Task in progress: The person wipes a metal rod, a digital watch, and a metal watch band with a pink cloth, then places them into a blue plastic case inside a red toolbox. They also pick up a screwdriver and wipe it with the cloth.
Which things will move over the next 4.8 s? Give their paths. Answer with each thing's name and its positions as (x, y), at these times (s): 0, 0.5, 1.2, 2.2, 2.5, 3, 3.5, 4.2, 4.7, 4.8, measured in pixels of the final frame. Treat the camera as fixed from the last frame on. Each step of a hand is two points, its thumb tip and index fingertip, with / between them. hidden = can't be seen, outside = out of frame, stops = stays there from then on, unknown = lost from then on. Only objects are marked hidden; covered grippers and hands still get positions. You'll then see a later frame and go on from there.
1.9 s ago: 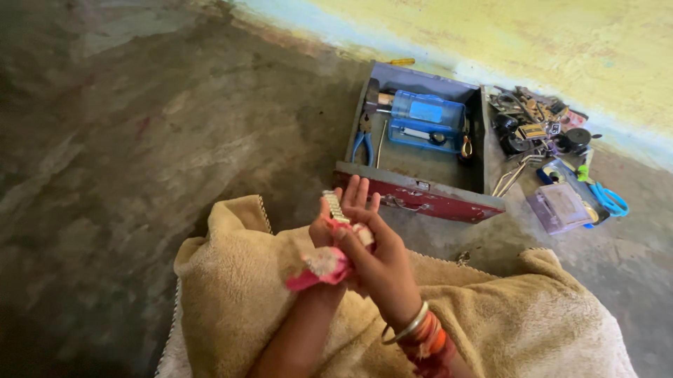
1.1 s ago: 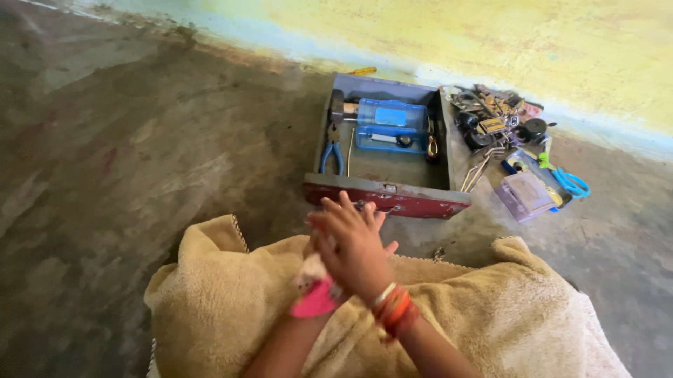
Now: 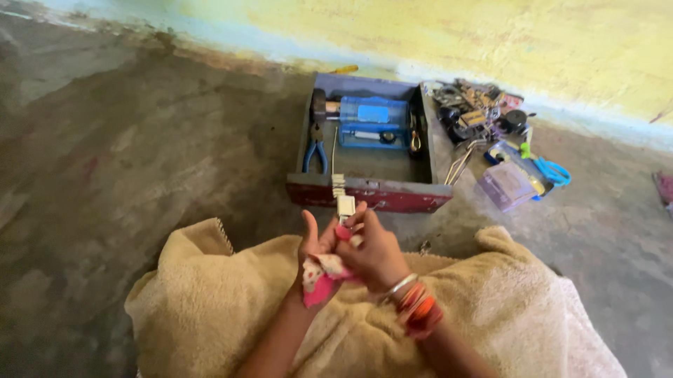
square-faced metal watch: (346, 206) (322, 235) (324, 241) (352, 231) (361, 228) (339, 215) (329, 225) (344, 252) (297, 206) (302, 210)
pink and white cloth: (326, 271) (341, 311) (311, 254) (359, 195) (374, 178) (334, 241) (325, 218) (347, 198) (296, 229) (296, 232)
left hand: (300, 214)/(351, 201) (318, 206)/(304, 189) (305, 203)/(334, 183) (329, 219)/(363, 210) (363, 229)/(376, 227) (325, 210)/(361, 208) (323, 213)/(354, 212) (323, 209)/(362, 216) (258, 206)/(309, 186) (267, 208)/(316, 186)
right hand: (335, 241)/(348, 228) (329, 280)/(323, 268) (318, 241)/(335, 209) (354, 193)/(351, 207) (398, 144)/(385, 156) (340, 243)/(342, 215) (333, 223)/(329, 197) (362, 182)/(357, 169) (306, 264)/(298, 229) (306, 255)/(299, 219)

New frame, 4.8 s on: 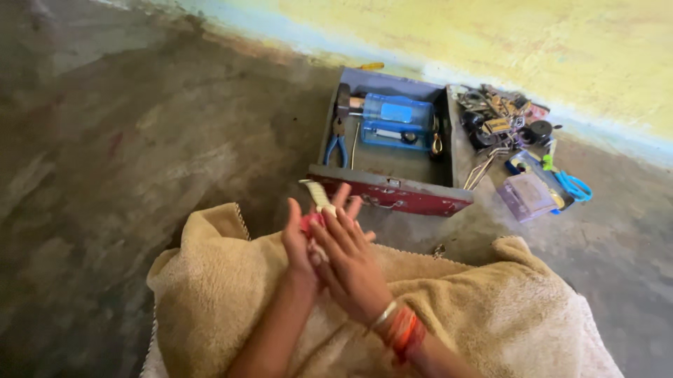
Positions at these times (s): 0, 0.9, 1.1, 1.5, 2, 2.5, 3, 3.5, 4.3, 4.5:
square-faced metal watch: (325, 208) (355, 185) (329, 205) (325, 212) (358, 224) (374, 231) (402, 136) (387, 141) (405, 147) (384, 142)
pink and white cloth: (313, 230) (332, 249) (316, 245) (379, 258) (375, 264) (371, 270) stops
left hand: (292, 204)/(340, 186) (307, 201)/(358, 186) (285, 203)/(328, 180) (285, 197)/(317, 175) (342, 216)/(355, 196) (378, 238)/(368, 223) (429, 131)/(419, 128) (397, 127)/(393, 127) (435, 141)/(425, 135) (500, 142)/(492, 139)
right hand: (326, 253)/(323, 217) (348, 209)/(351, 178) (326, 248)/(329, 213) (370, 253)/(365, 246) (353, 250)/(368, 224) (387, 252)/(382, 233) (422, 209)/(417, 213) (424, 201)/(417, 203) (493, 176)/(481, 176) (485, 188)/(478, 199)

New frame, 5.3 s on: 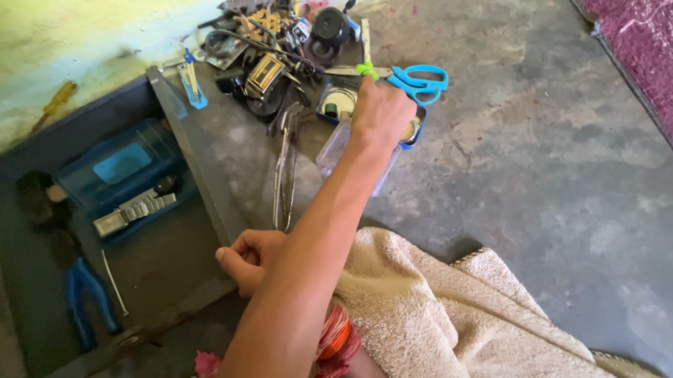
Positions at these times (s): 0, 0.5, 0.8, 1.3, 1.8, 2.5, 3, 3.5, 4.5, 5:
pink and white cloth: (207, 364) (207, 364) (207, 364) (207, 364) (207, 364) (165, 357) outside outside outside outside
round gold-faced metal watch: (408, 130) (257, 160) outside outside outside outside outside outside outside outside
left hand: (390, 112)/(392, 118) (268, 175)/(243, 154) outside outside outside outside outside outside outside outside
right hand: (218, 253)/(232, 268) (229, 223)/(234, 232) (133, 374)/(142, 370) outside outside outside outside outside outside outside

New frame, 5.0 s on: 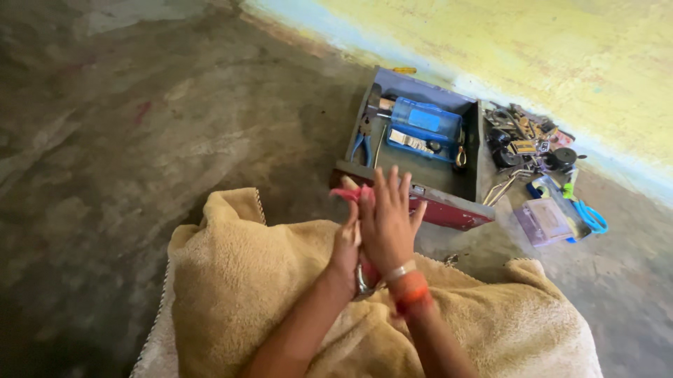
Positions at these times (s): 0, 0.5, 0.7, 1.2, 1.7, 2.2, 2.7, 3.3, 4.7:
pink and white cloth: (355, 200) (337, 196) (329, 194) (359, 198) (389, 201) (333, 192) (330, 220) (340, 209) (384, 286)
round gold-faced metal watch: (361, 278) (367, 274) (367, 276) (366, 280) (370, 284) (359, 242) (351, 209) (363, 186) (360, 233)
left hand: (353, 199)/(386, 189) (342, 206)/(369, 192) (323, 208)/(349, 189) (328, 206)/(356, 193) (353, 203)/(387, 192) (327, 205)/(354, 192) (331, 202)/(351, 192) (319, 211)/(345, 189) (364, 220)/(373, 181)
right hand: (364, 199)/(378, 173) (340, 212)/(342, 191) (328, 222)/(330, 198) (341, 202)/(340, 181) (387, 206)/(389, 198) (342, 231)/(345, 202) (345, 260)/(338, 222) (329, 239)/(326, 211) (358, 263)/(360, 239)

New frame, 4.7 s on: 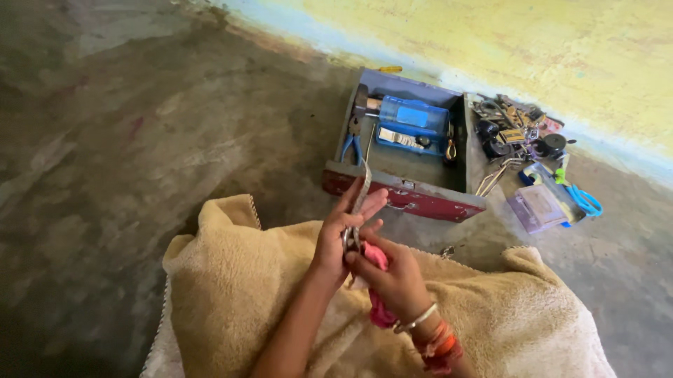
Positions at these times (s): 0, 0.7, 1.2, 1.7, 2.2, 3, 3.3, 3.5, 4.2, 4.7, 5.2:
pink and white cloth: (377, 281) (342, 241) (332, 221) (373, 232) (359, 257) (367, 217) (343, 227) (355, 225) (362, 264) (385, 285) (378, 268)
round gold-faced metal watch: (352, 231) hidden hidden (361, 256) (346, 229) (341, 213) (340, 206) (350, 211) (386, 227) (395, 236) (389, 240)
left hand: (355, 218)/(362, 179) (333, 204)/(382, 190) (339, 215)/(367, 198) (328, 202)/(369, 191) (331, 205)/(351, 199) (360, 219)/(400, 219) (341, 215)/(368, 201) (348, 215)/(389, 205) (339, 217)/(375, 214) (388, 245)/(396, 229) (384, 257)/(389, 252)
right hand: (352, 261)/(353, 237) (341, 249)/(344, 211) (339, 224)/(343, 193) (399, 223)/(383, 219) (361, 284)/(361, 266) (368, 224)/(377, 195) (350, 240)/(354, 202) (366, 222)/(374, 184) (373, 274)/(374, 234) (405, 251)/(400, 242) (403, 274)/(404, 250)

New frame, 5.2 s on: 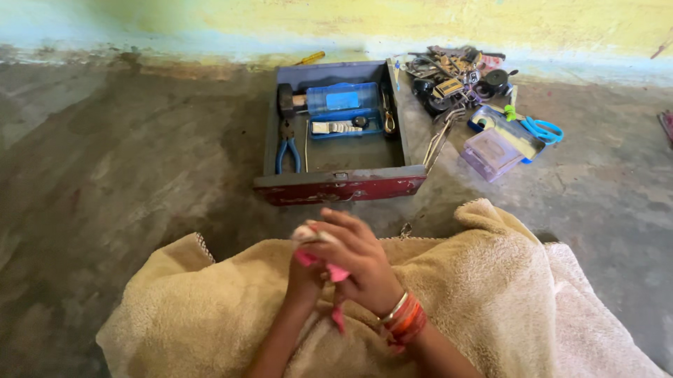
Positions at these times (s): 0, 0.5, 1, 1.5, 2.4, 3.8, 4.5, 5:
pink and white cloth: (323, 262) (318, 256) (361, 234) (372, 209) (376, 232) stops
round gold-faced metal watch: (328, 231) (324, 238) (319, 244) (316, 238) (324, 245) (352, 112) (321, 137) (322, 139)
left hand: (329, 249)/(336, 241) (300, 237)/(309, 232) (299, 234)/(306, 232) (294, 229)/(300, 226) (326, 247)/(320, 229) (347, 107)/(348, 111) (308, 126)/(305, 124) (315, 116)/(324, 81)
right hand: (325, 267)/(311, 246) (320, 252)/(310, 226) (357, 212)/(353, 197) (353, 214)/(363, 183) (331, 261)/(326, 227) (366, 111)/(366, 107) (372, 121)/(369, 119) (372, 121)/(369, 118)

